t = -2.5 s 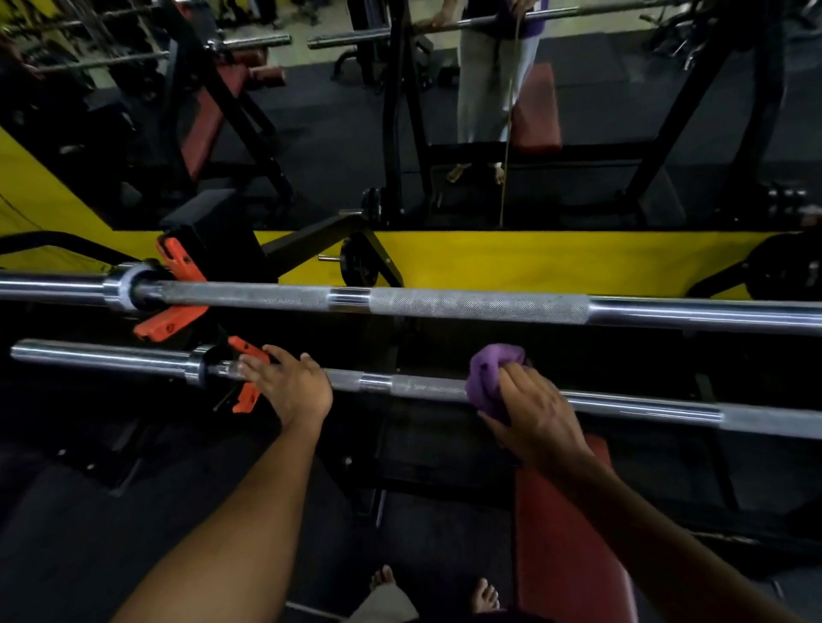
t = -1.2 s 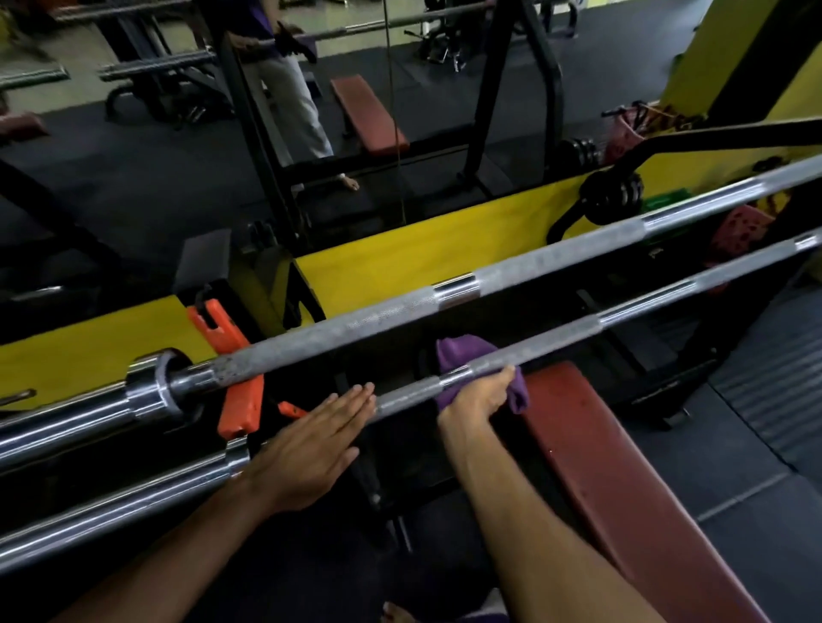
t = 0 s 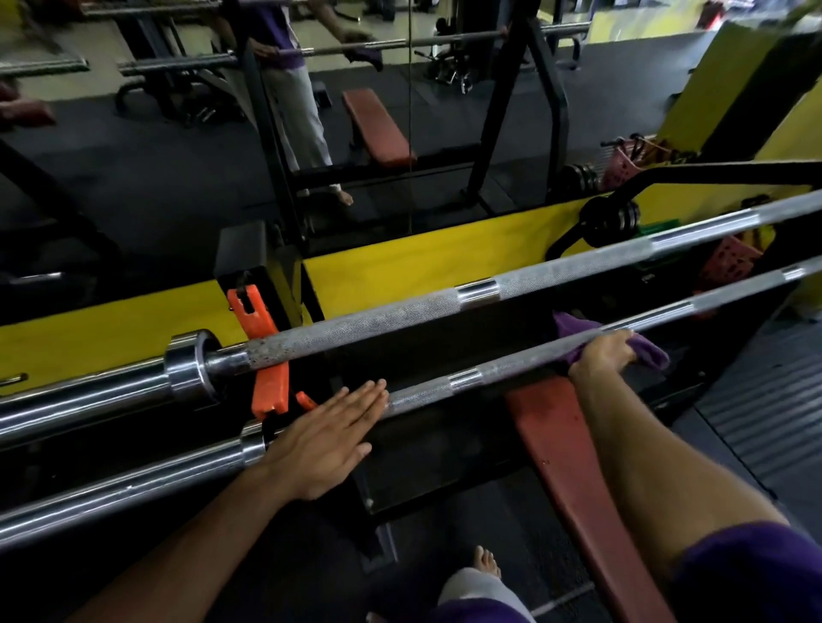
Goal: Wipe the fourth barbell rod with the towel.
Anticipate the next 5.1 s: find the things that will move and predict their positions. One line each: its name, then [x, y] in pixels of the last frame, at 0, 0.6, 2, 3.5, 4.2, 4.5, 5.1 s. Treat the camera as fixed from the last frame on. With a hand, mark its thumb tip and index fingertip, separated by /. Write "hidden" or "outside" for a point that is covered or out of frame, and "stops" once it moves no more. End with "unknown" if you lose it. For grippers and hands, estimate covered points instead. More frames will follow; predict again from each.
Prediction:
purple towel: [606, 339] [546, 419] [363, 398] [379, 398] [529, 456] [501, 429] [450, 379]
left hand: [369, 443]/[381, 390] [347, 437]/[353, 392] [262, 452]/[252, 406] [260, 474]/[253, 420] [215, 382]/[179, 325] unknown
right hand: [627, 330]/[607, 344] [563, 394]/[563, 401] [321, 408]/[338, 403] [359, 416]/[369, 409] [547, 444]/[547, 443] unknown

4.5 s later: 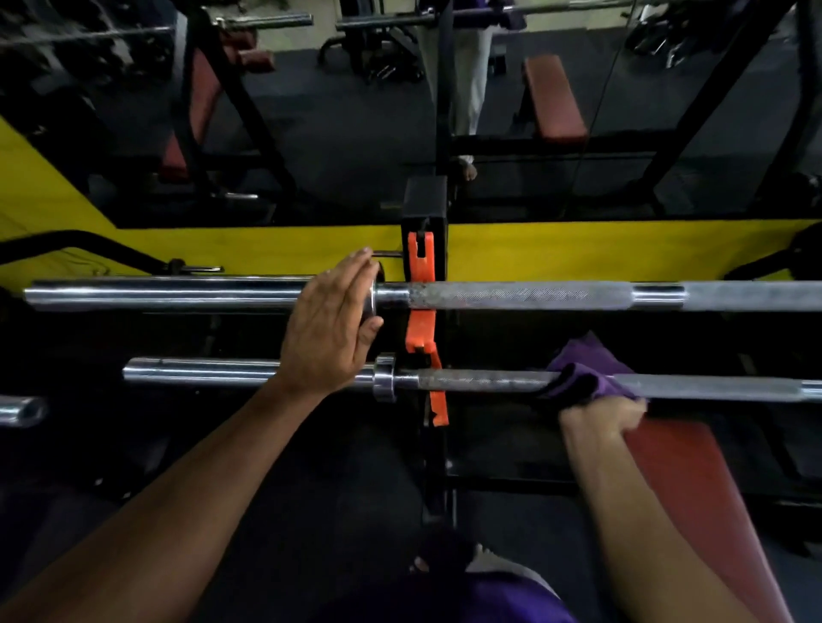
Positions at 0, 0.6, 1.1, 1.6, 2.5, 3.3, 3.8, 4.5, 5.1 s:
purple towel: [623, 448] [579, 378] [492, 399] [471, 432] [398, 376] [389, 382] [387, 381] [343, 360] [359, 370]

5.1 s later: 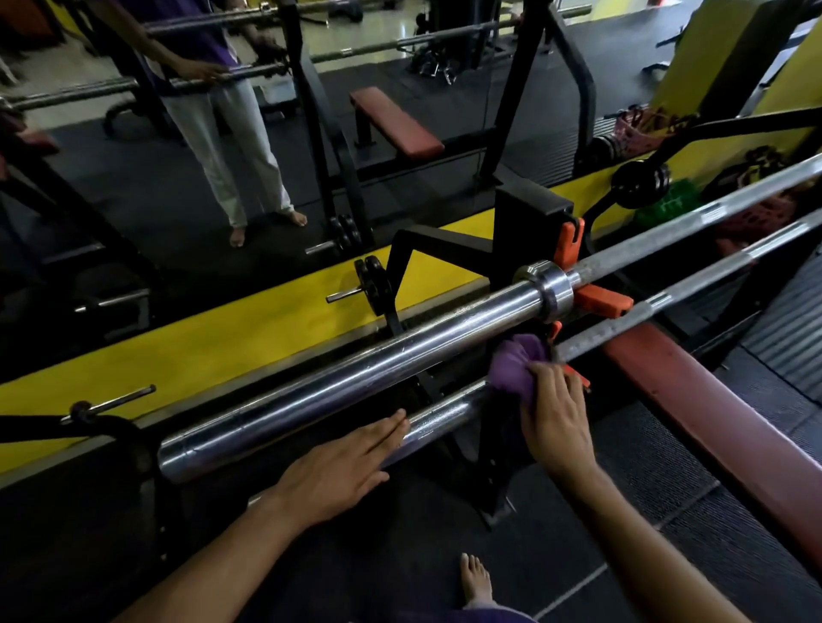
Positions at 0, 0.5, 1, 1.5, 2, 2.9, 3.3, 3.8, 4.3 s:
purple towel: [520, 372] [515, 439] [518, 406] [495, 384] [487, 391] [485, 404] [432, 516] [422, 571] [416, 419]
left hand: [390, 475]/[408, 417] [395, 472]/[412, 415] [389, 473]/[408, 417] [390, 472]/[405, 417] [387, 475]/[405, 418] [321, 509]/[332, 444] [374, 460]/[383, 423] [373, 503]/[380, 458] [295, 518]/[316, 462]
right hand: [524, 397]/[529, 372] [529, 418]/[519, 415] [523, 414]/[522, 386] [443, 385]/[465, 380] [432, 382]/[454, 376] [482, 371]/[478, 369] [458, 491]/[446, 479] [434, 510]/[430, 501] [395, 426]/[408, 413]

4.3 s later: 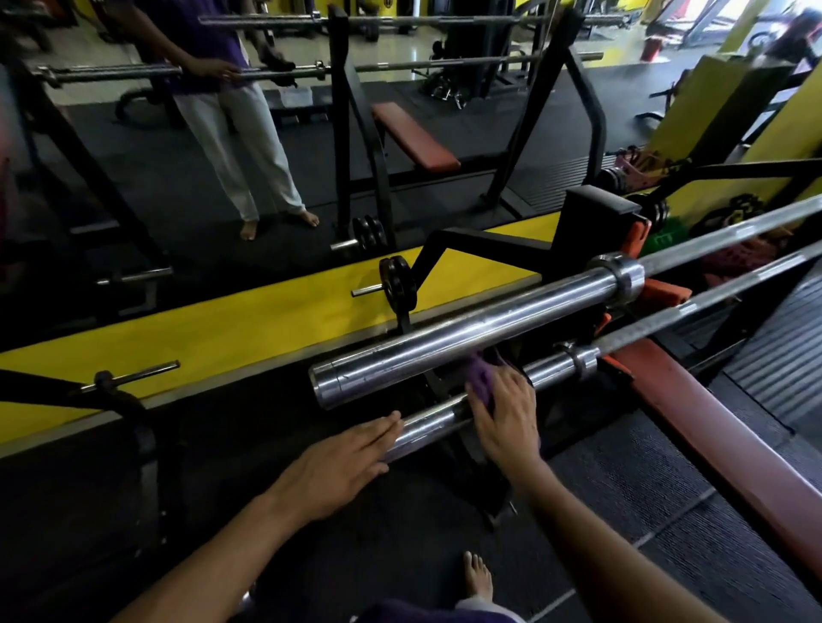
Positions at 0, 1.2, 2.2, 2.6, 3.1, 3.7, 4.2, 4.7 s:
purple towel: [491, 385] [466, 399] [553, 487] [595, 488] [543, 414] [537, 419] [527, 404] [531, 421]
left hand: [387, 463]/[402, 417] [386, 460]/[399, 417] [524, 449]/[520, 390] [586, 419]/[582, 415] [481, 426]/[496, 386] [473, 421]/[494, 380] [471, 419]/[491, 380] [475, 416]/[490, 371]
right hand: [474, 389]/[480, 382] [459, 421]/[463, 391] [561, 448]/[540, 449] [618, 444]/[564, 440] [586, 377]/[545, 368] [577, 390]/[539, 381] [576, 384]/[543, 367] [576, 392]/[548, 377]

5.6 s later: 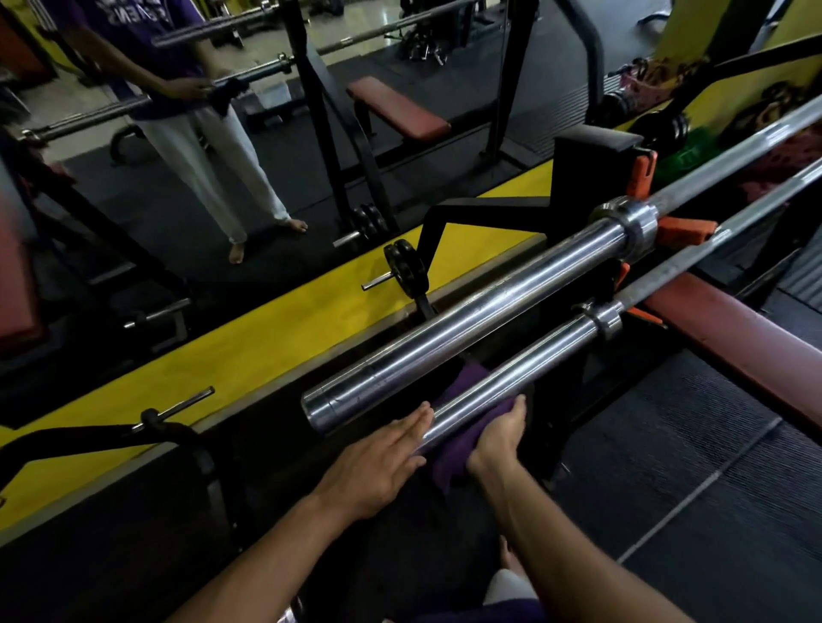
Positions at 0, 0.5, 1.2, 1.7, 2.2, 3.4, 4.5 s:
purple towel: [467, 426] [495, 442] [455, 423] [472, 411] [387, 491] [462, 434] [466, 615]
left hand: [423, 456]/[430, 408] [384, 456]/[399, 415] [340, 411]/[364, 363] [338, 407]/[361, 363] [337, 405]/[360, 362] [337, 402]/[359, 362] [367, 561]/[345, 500]
right hand: [524, 389]/[482, 381] [540, 412]/[512, 414] [382, 443]/[391, 425] [402, 403]/[414, 397] [387, 492]/[371, 508] [504, 408]/[481, 402] [439, 530]/[412, 544]

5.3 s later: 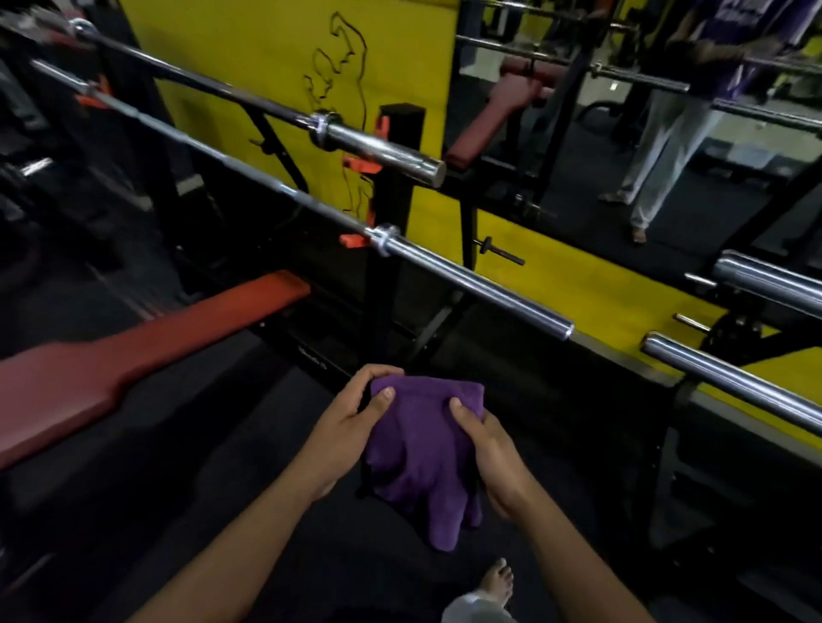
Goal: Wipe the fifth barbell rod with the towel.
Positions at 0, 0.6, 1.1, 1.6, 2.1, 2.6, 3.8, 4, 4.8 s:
purple towel: [424, 450] [403, 361] [389, 242] [428, 202] [387, 163] [402, 162] [409, 170] [390, 139] [356, 129]
left hand: [397, 388]/[409, 380] [304, 344]/[315, 326] [309, 236]/[319, 224] [316, 171]/[318, 133] [312, 139]/[327, 96] [308, 135]/[331, 103] [310, 124]/[333, 106] [308, 123]/[333, 103] [288, 130]/[313, 104]
right hand: [450, 399]/[432, 399] [431, 290]/[427, 306] [430, 197]/[422, 205] [459, 189]/[467, 191] [409, 148]/[406, 146] [406, 132]/[422, 153] [419, 131]/[422, 152] [406, 106]/[402, 131] [336, 125]/[355, 121]

